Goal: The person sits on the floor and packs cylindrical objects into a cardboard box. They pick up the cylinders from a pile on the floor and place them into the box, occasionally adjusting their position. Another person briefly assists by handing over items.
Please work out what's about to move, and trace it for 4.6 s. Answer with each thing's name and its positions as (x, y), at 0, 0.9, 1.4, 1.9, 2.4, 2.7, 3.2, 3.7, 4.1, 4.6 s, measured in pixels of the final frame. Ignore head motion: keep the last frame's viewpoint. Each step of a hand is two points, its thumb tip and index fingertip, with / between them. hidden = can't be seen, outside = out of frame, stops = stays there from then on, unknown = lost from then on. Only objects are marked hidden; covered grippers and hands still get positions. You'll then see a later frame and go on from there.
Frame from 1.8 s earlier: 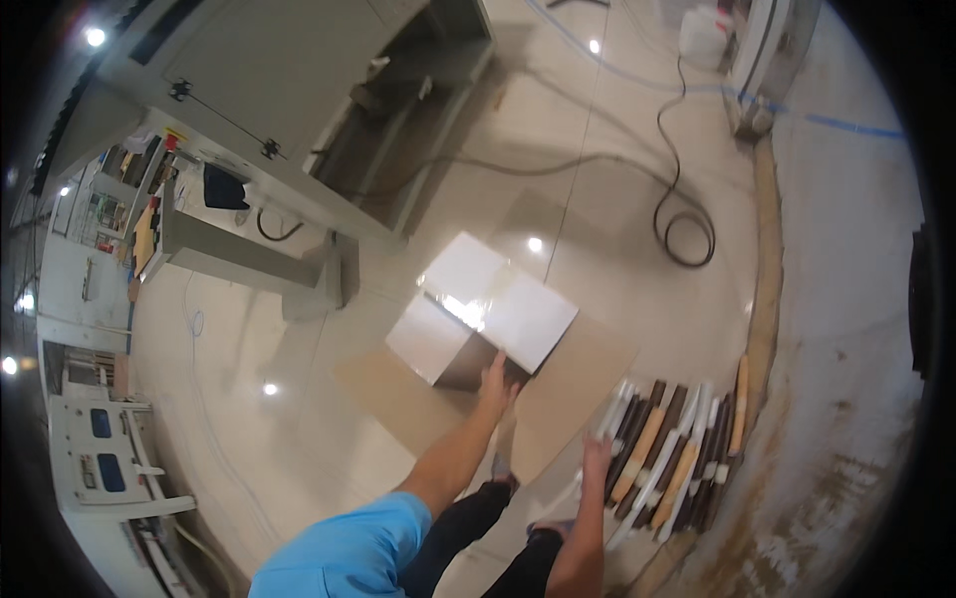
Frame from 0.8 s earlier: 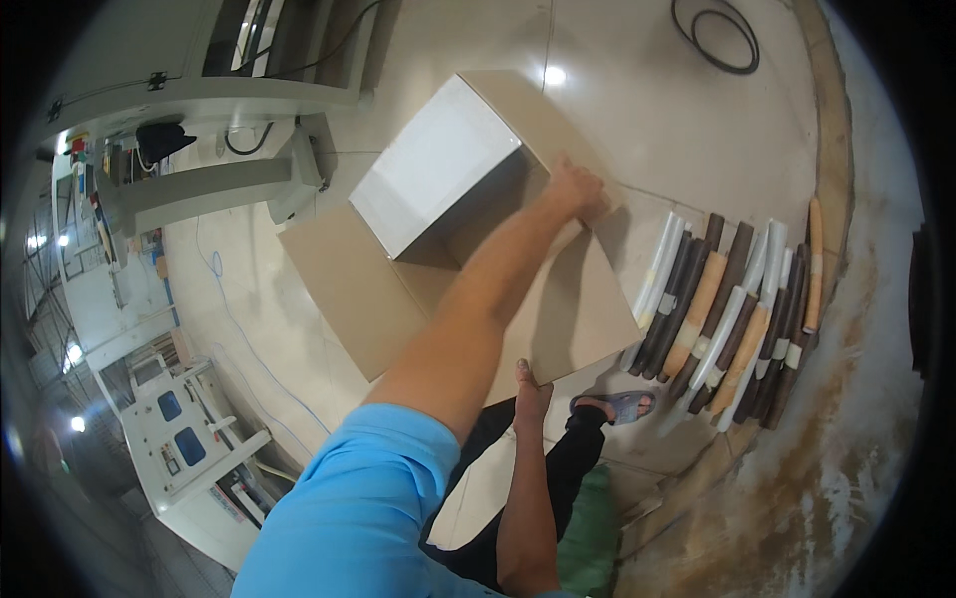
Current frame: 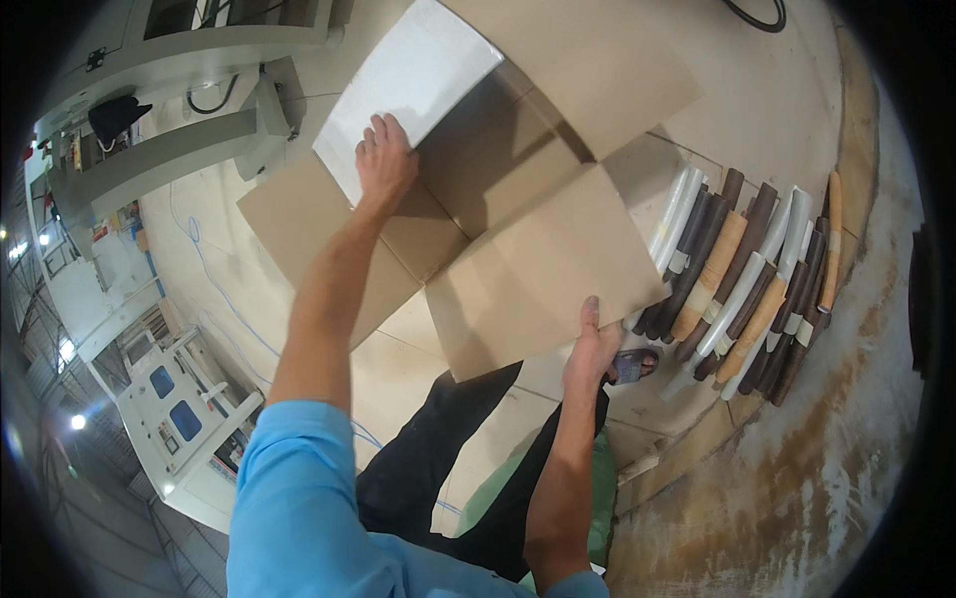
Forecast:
cardboard box: (466, 187) (501, 151) stops
bundle of brown, tan and white rolls: (751, 292) (751, 292) (731, 288) (727, 291) (739, 349) (729, 376) (551, 342) (534, 158) (535, 170) (530, 171)
left hand: (406, 148)/(391, 112) (714, 342)/(702, 310) (711, 293)/(669, 256) (711, 287)/(692, 269) (722, 362)/(706, 311) (709, 403)/(704, 364) (466, 432)/(476, 374) (515, 163)/(486, 157) (496, 163)/(505, 184) (508, 164)/(504, 169)
right hand: (594, 296)/(594, 292) (768, 336)/(794, 339) (773, 327)/(792, 324) (745, 334)/(765, 318) (729, 376)/(725, 357) (705, 420)/(706, 399) (528, 450)/(555, 387) (518, 239)/(549, 212) (525, 208)/(547, 219) (519, 195)/(538, 183)

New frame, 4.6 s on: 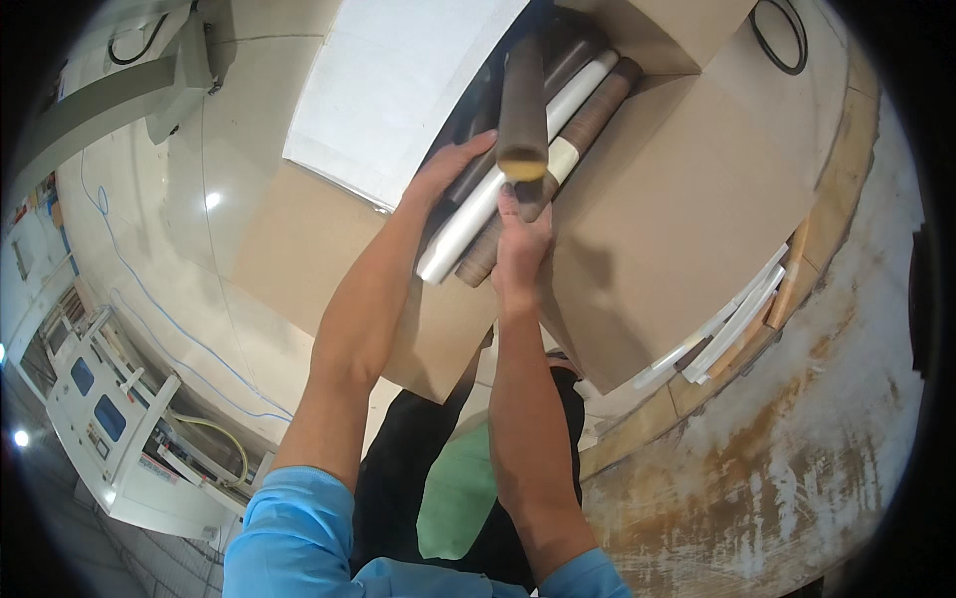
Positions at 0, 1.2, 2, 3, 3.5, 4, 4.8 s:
cardboard box: (500, 149) (500, 149) (500, 149) (452, 131) (473, 144) (478, 150) (496, 116)
bundle of brown, tan and white rolls: (523, 157) (575, 157) (552, 125) (487, 86) (507, 111) (510, 116) (516, 133)
left hand: (489, 142)/(474, 144) (527, 217)/(503, 201) (478, 132)/(449, 128) (358, 138)/(337, 120) (443, 141)/(439, 155) (445, 121)/(426, 83) (423, 194)/(434, 168)
right hand: (511, 187)/(528, 173) (515, 406)/(527, 375) (570, 455)/(572, 417) (493, 151)/(524, 111) (488, 143)/(520, 129) (472, 241)/(478, 212) (664, 308)/(704, 314)

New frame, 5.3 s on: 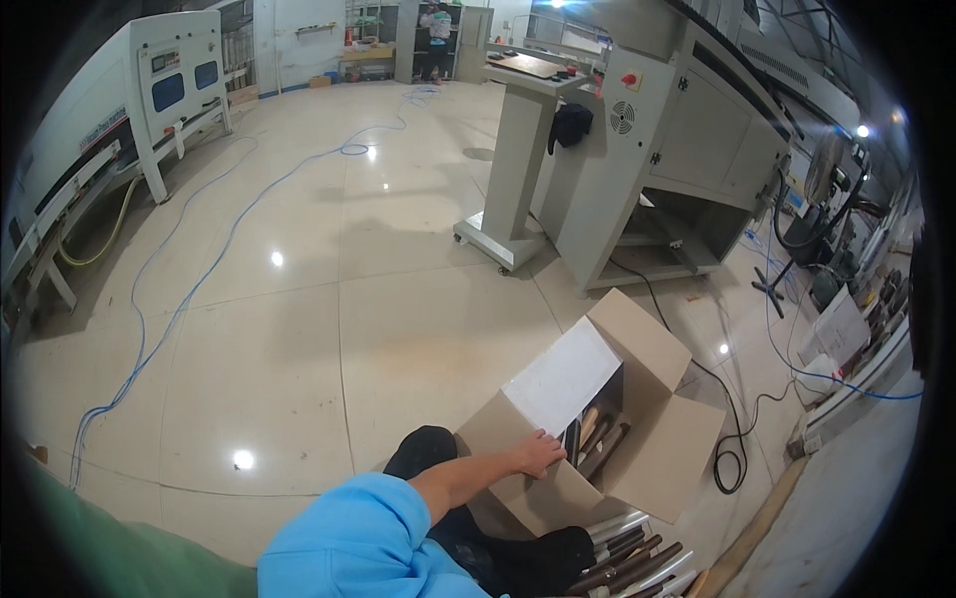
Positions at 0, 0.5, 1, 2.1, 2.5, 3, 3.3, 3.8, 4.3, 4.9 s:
cardboard box: (595, 419) (595, 423) (587, 418) (588, 401) (584, 401) (592, 399) (597, 392) (603, 395) (600, 395) (595, 419)
bundle of brown, tan and white rolls: (595, 441) (565, 422) stops
white film roll: hidden hidden (639, 558) (587, 427) (586, 426) (571, 396) (564, 403) (565, 402) (557, 408) (568, 402)
short brown and silver rolls: hidden hidden (646, 578) (616, 403) (607, 411) stops
pair of brown wood-grain rolls: hidden hidden hidden hidden hidden hidden hidden (651, 526) (651, 526) (639, 564)
left hand: (540, 476)/(560, 456) (568, 450)/(577, 429) (532, 354)/(542, 338) (551, 359)/(550, 348) (536, 348)/(543, 336) (523, 346)/(538, 336) (518, 343)/(532, 334) (524, 346)/(537, 336) (507, 338)/(519, 327) (535, 343)/(527, 336)
right hand: (576, 552)/(609, 559) outside outside/(648, 576) (614, 417)/(635, 408) (581, 438)/(581, 439) (574, 384)/(567, 397) (553, 385)/(558, 409) (548, 391)/(551, 399) (537, 399)/(539, 409) (611, 576)/(631, 585)

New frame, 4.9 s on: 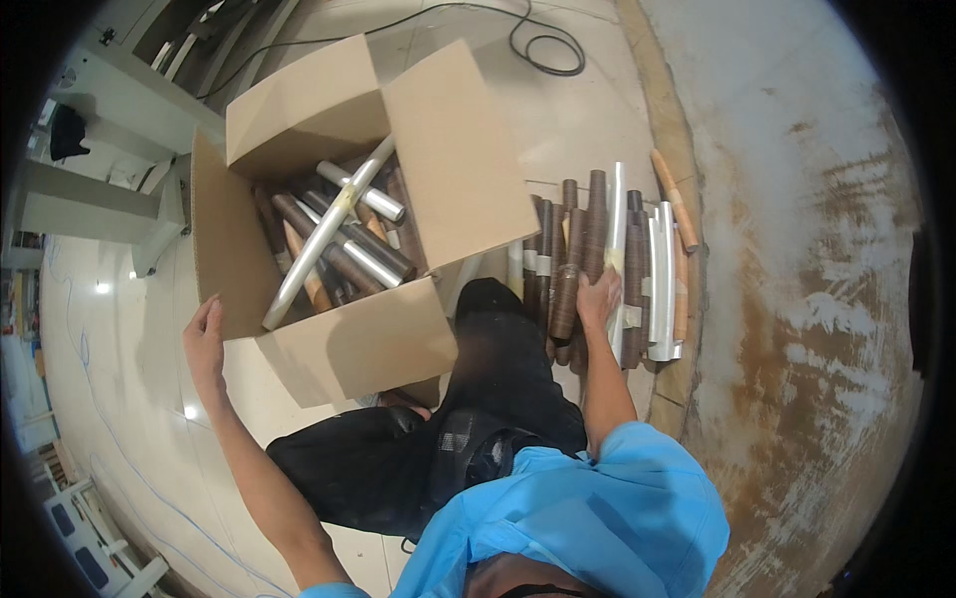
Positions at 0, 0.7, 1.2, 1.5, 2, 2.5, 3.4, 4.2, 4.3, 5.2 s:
cardboard box: (341, 232) (326, 243) (333, 237) (331, 237) (326, 243) (323, 245) (311, 229) (329, 241) (333, 224) (336, 214)
pair of brown wood-grain rolls: (583, 254) (593, 272) (645, 269) (661, 273) (360, 168) (308, 215) stops
long white film roll: (617, 262) (616, 305) (656, 298) (664, 253) (345, 304) (392, 233) (316, 271) (583, 42) (591, 44) (624, 55)
left hand: (215, 302)/(213, 297) (216, 291)/(215, 288) (219, 289)/(220, 286) (217, 286)/(206, 282) (214, 288)/(200, 282) (215, 296)/(198, 289) (201, 319)/(190, 304) (204, 307)/(195, 299) (197, 310)/(190, 303) (191, 310)/(191, 311)
right hand: (576, 275)/(604, 259) (603, 283)/(613, 270) (667, 307)/(658, 265) (691, 319)/(656, 254) (374, 168)/(352, 157) (385, 194)/(393, 195) (325, 202)/(323, 214) unknown

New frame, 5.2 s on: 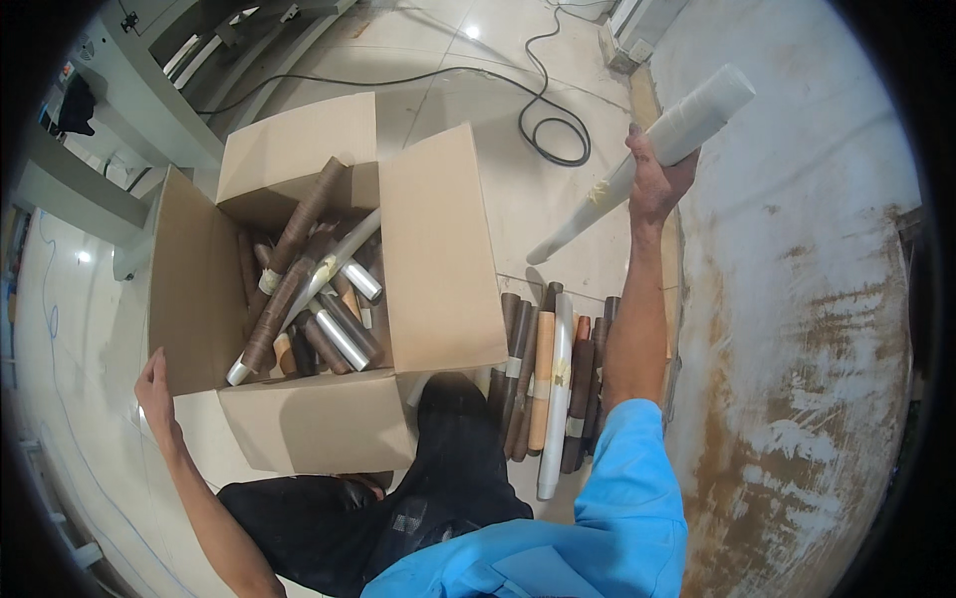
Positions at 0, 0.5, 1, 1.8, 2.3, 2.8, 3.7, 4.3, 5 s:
cardboard box: (314, 284) (307, 302) (313, 305) (291, 317) (265, 347) (271, 331) (285, 317) (285, 318) (311, 304)
long white film roll: (635, 172) (612, 195) (608, 202) hidden hidden (270, 228) (348, 237) (349, 244) (341, 242)
left hand: (159, 353)/(159, 349) (163, 348)/(163, 345) (150, 356)/(151, 354) (175, 341)/(175, 333) (175, 342)/(174, 332) (178, 338)/(177, 331) (187, 336)/(183, 328) (191, 336)/(190, 330) (179, 330)/(172, 319)
right hand: (625, 138)/(651, 132) (679, 94)/(705, 70) (705, 89)/(690, 78) unknown

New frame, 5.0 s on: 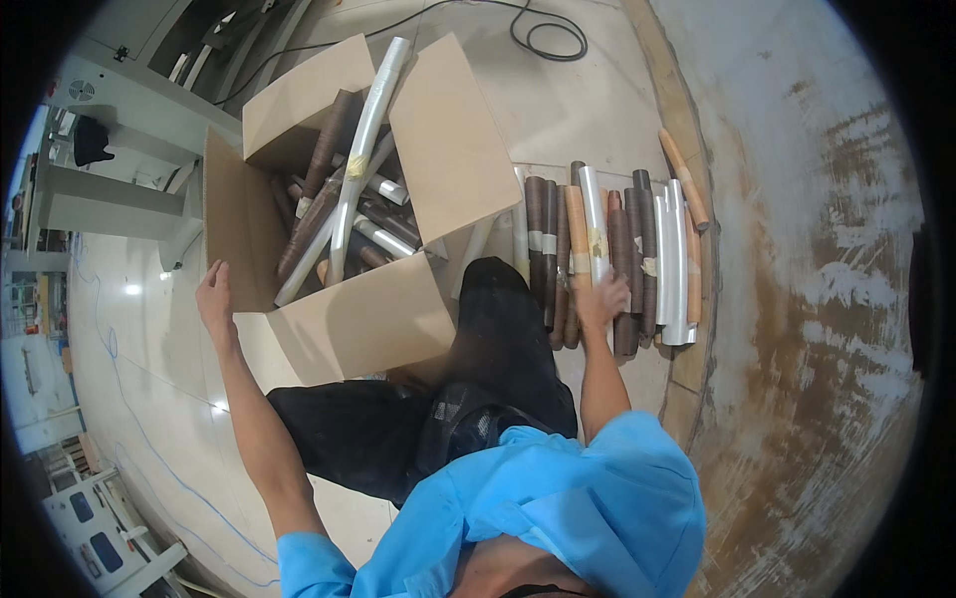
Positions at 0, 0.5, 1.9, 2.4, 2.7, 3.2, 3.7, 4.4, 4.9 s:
cardboard box: (344, 217) (337, 215) (331, 226) (333, 218) (342, 220) (337, 216) (335, 216) (325, 211) (316, 235)
pair of white and tan rolls: (589, 247) (599, 263) (354, 158) (340, 185) (339, 200) stops
pair of dark brown rolls: (556, 262) (556, 262) (556, 262) (556, 262) (556, 262) (569, 242) (533, 273) (369, 178) (222, 157)
left hand: (224, 264)/(218, 261) (226, 261)/(221, 258) (224, 266)/(219, 261) (225, 262)/(220, 256) (226, 263)/(219, 258) (232, 259)/(239, 265) (237, 251)/(235, 242) (242, 250)/(237, 241) (226, 275)/(206, 277)
right hand: (579, 282)/(618, 267) (582, 293)/(611, 260) (386, 217)/(415, 177) (369, 245)/(374, 240) (553, 243)/(573, 235) (543, 259)/(560, 250) (554, 213)/(560, 204) (415, 144)/(417, 125) (289, 122)/(311, 82)

